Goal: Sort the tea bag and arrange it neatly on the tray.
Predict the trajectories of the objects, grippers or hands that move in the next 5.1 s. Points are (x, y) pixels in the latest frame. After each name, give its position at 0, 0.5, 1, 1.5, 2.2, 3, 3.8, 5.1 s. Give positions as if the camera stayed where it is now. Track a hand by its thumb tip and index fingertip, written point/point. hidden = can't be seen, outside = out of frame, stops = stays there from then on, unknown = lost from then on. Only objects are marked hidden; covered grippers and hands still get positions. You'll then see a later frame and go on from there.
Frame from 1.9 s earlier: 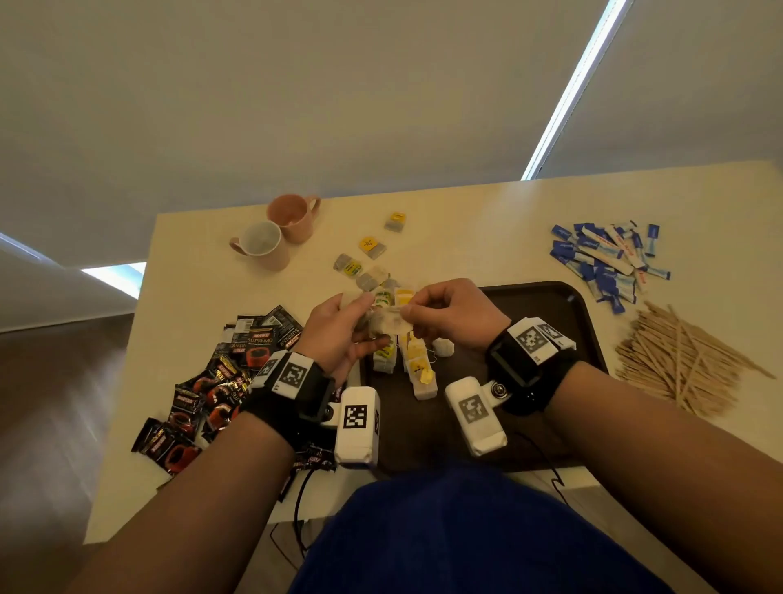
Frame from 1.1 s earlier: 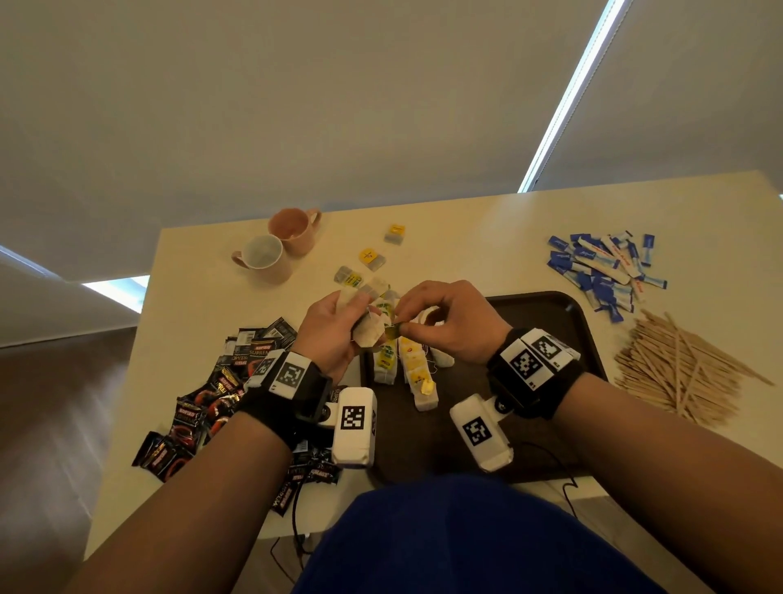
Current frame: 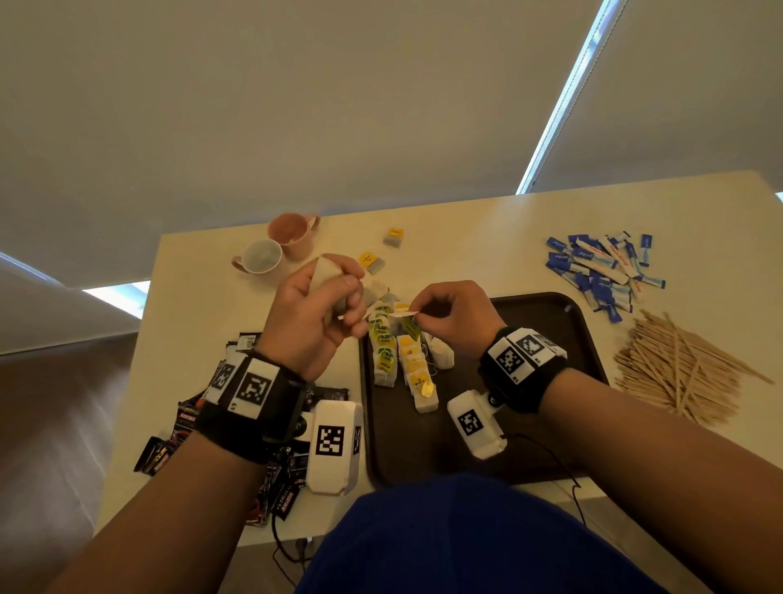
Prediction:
green-tagged tea bag: (406, 323) (395, 323) (390, 315) (389, 320) (397, 318) (395, 342) (385, 369) hidden
unfolded tea bag with green tag: (327, 277) (357, 307) (351, 304) (356, 313) (356, 316) (342, 316) (342, 311) (363, 320)
left hand: (356, 278)/(359, 276) (386, 310)/(392, 315) (378, 302)/(379, 298) (377, 316)/(384, 308) (383, 315)/(382, 324) (373, 328)/(368, 322) (367, 307)/(364, 312) (362, 305)/(375, 310)
right hand: (415, 316)/(409, 315) (405, 317)/(400, 313) (409, 308)/(410, 309) (388, 323)/(396, 300) (395, 323)/(397, 312) (397, 330)/(394, 329) (387, 359)/(391, 358) (448, 325)/(449, 328)

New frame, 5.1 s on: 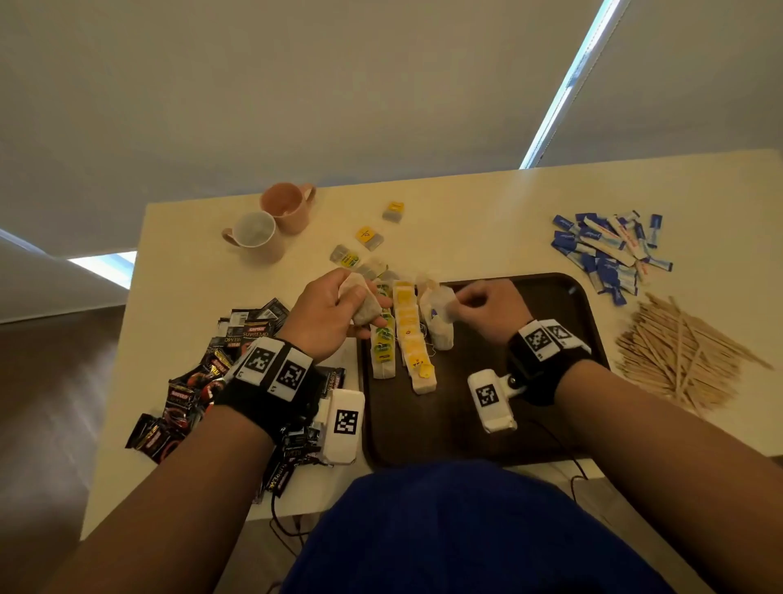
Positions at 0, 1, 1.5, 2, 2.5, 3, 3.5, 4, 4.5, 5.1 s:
unfolded tea bag with green tag: (361, 300) (382, 290) (385, 260) (382, 257) (382, 244) (376, 237) (400, 241) (456, 257) (451, 303) (442, 297)
left hand: (361, 284)/(374, 290) (372, 281)/(378, 283) (376, 245)/(385, 244) (377, 244)/(381, 242) (372, 243)/(377, 241) (363, 222)/(371, 219) (383, 227)/(391, 223) (438, 241)/(446, 237) (438, 287)/(450, 285) (425, 278)/(434, 279)
right hand: (450, 305)/(450, 309) (451, 291)/(444, 287) (376, 301)/(372, 296) (391, 262)/(400, 261) (383, 260)/(374, 254) (390, 285)/(384, 293) (406, 328)/(391, 317) (453, 316)/(449, 314) (460, 254)/(455, 242) (448, 285)/(445, 258)

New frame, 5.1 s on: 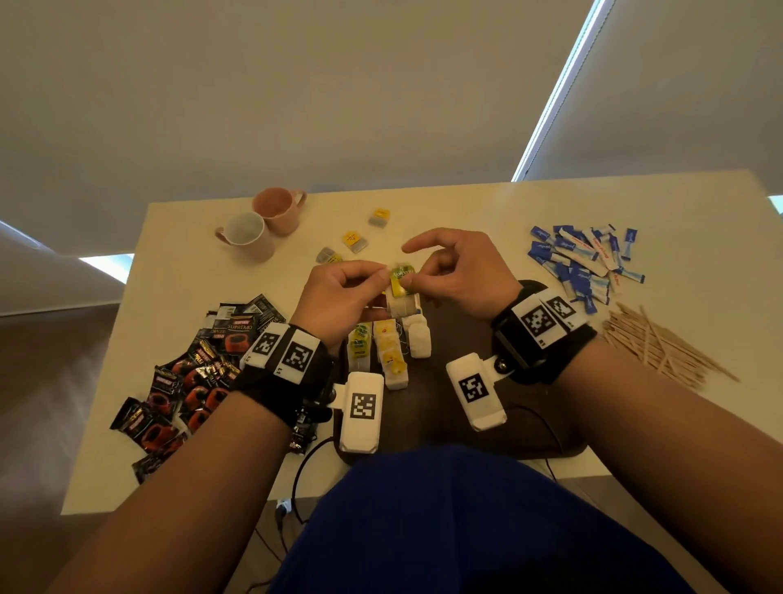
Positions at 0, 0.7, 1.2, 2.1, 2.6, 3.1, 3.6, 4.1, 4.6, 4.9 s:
unfolded tea bag with green tag: (403, 291) (360, 341) (357, 363) stops
folded green-tagged tea bag: (329, 256) (329, 256) (329, 256) (329, 256) (341, 260) (340, 248) (393, 234) (439, 252) (429, 255) (389, 268)
folded green-tagged tea bag: (355, 273) (355, 273) (355, 273) (355, 273) (355, 273) (355, 273) (355, 273) (358, 259) (361, 244) (353, 265)
left hand: (386, 273)/(393, 273) (360, 334)/(360, 326) (356, 360)/(353, 354) (352, 272)/(336, 253) (333, 274)/(349, 262) (343, 266)/(336, 257) (379, 235)/(371, 240) (374, 261)/(367, 255) (358, 233)/(357, 237) (347, 257)/(347, 257)
right hand: (405, 279)/(405, 255) (381, 309)/(387, 312) (403, 324)/(405, 330) (413, 303)/(412, 306) (412, 292)/(411, 298) (397, 266)/(397, 269) (402, 236)/(401, 239) (440, 257)/(442, 258) (429, 258)/(429, 260) (393, 272)/(393, 273)

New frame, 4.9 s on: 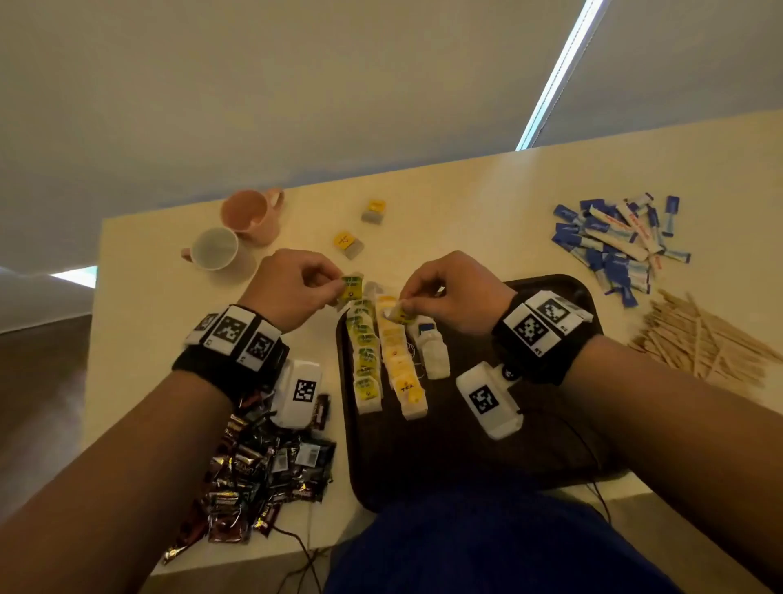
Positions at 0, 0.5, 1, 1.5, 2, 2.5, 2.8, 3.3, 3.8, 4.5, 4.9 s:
folded green-tagged tea bag: (399, 312) (373, 387) (369, 395) (363, 428) (366, 421) (364, 414) (362, 412) stops
folded green-tagged tea bag: (350, 289) (367, 365) (363, 385) (364, 412) (368, 405) (366, 398) hidden hidden hidden hidden hidden
left hand: (342, 285)/(343, 285) (363, 364)/(367, 363) (364, 387)/(360, 383) (363, 415)/(357, 408) (360, 398)/(357, 396) (356, 391)/(347, 378) (344, 388)/(353, 385) (342, 391)/(349, 383) (356, 338)/(371, 316) (364, 336)/(371, 333) (359, 326)/(377, 300)
right hand: (402, 302)/(402, 303) (369, 364)/(370, 350) (373, 388)/(372, 377) (369, 419)/(384, 419) (378, 419)/(382, 416) (369, 409)/(385, 401) (366, 405)/(382, 394) (357, 394)/(372, 378) (363, 397)/(373, 380) (366, 402)/(378, 390) (365, 403)/(379, 394)

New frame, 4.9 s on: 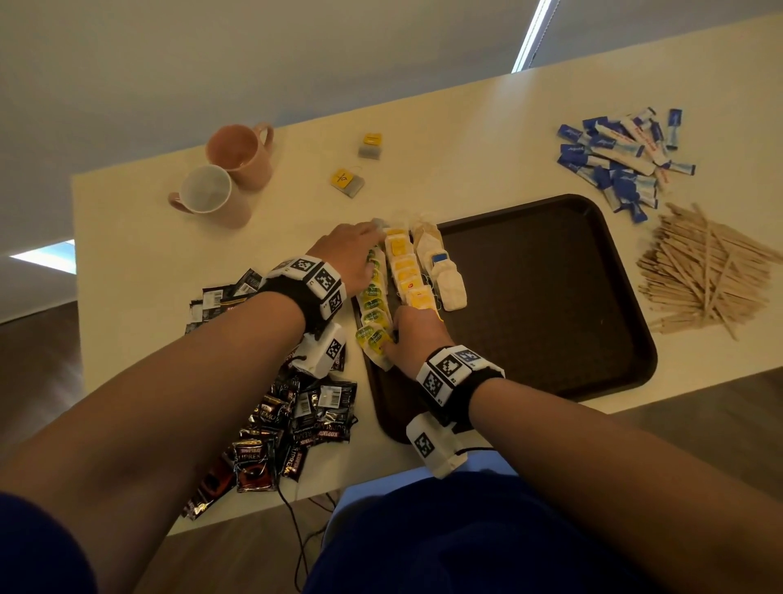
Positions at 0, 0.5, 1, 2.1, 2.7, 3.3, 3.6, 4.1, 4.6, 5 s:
yellow-tagged tea bag: (346, 182) (346, 182) (350, 187) (329, 159) (348, 165) (339, 167) (331, 161) (335, 167) (320, 178) (319, 174)
yellow-tagged tea bag: (371, 146) (371, 146) (371, 146) (349, 132) (352, 152) (355, 163) (348, 158) (341, 164) (322, 175) (322, 172)
left hand: (370, 261)/(385, 235) (337, 203)/(334, 204) (348, 192)/(336, 173) (330, 163)/(325, 157) (337, 145)/(351, 154) (344, 158)/(348, 165) (330, 151)/(336, 155) (337, 160)/(338, 157) (320, 173)/(317, 170) (321, 169)/(318, 165)
right hand: (385, 338)/(397, 329) (403, 300)/(414, 305) (431, 186)/(437, 199) (345, 131)/(355, 124) (359, 152)/(349, 122) (351, 170)/(360, 158) (355, 146)/(361, 151) (353, 146)/(359, 158) (394, 228)/(405, 217) (389, 214)/(389, 217)

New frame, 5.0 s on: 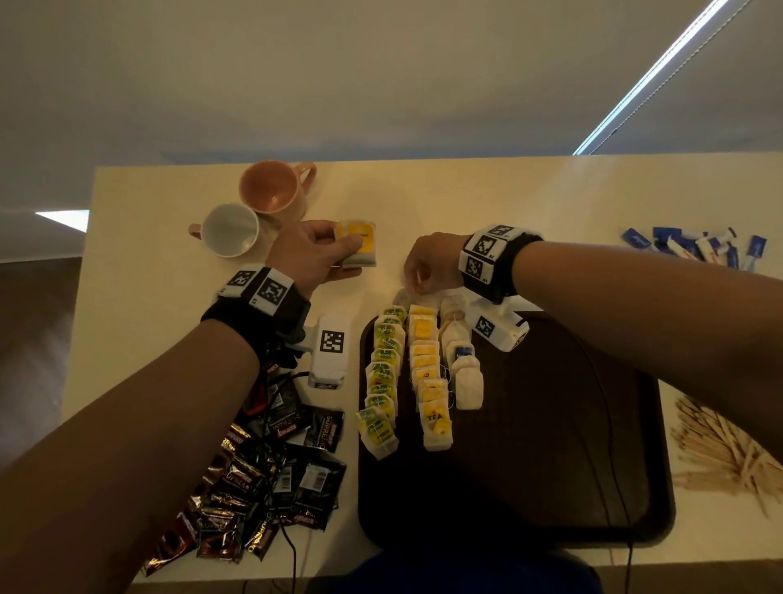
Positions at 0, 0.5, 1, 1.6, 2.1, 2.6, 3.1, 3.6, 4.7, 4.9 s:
yellow-tagged tea bag: (355, 245) (354, 244) (352, 251) (397, 316) (396, 388) (383, 407) (423, 428) (438, 448) (431, 445) (432, 444)
yellow-tagged tea bag: (358, 240) (358, 239) (355, 246) (402, 310) (400, 382) (387, 401) (425, 421) (440, 452) (433, 449) (434, 448)
plain white tea bag: (407, 296) (410, 265) (407, 261) (417, 293) (472, 387) (469, 403) stops
left hand: (357, 238)/(355, 234) (357, 237)/(355, 235) (354, 242)/(351, 239) (403, 314)/(403, 308) (410, 380)/(408, 376) (387, 403)/(385, 391) (427, 424)/(429, 421) (381, 420)/(362, 389) (408, 358)/(411, 329) (409, 356)/(409, 334)
right hand: (420, 290)/(419, 293) (430, 270)/(409, 261) (429, 270)/(431, 267) (409, 279)/(402, 273) (470, 372)/(467, 370) (467, 384)/(469, 372) (428, 436)/(427, 420) (440, 451)/(444, 450) (438, 445)/(439, 439) (438, 445)/(440, 437)

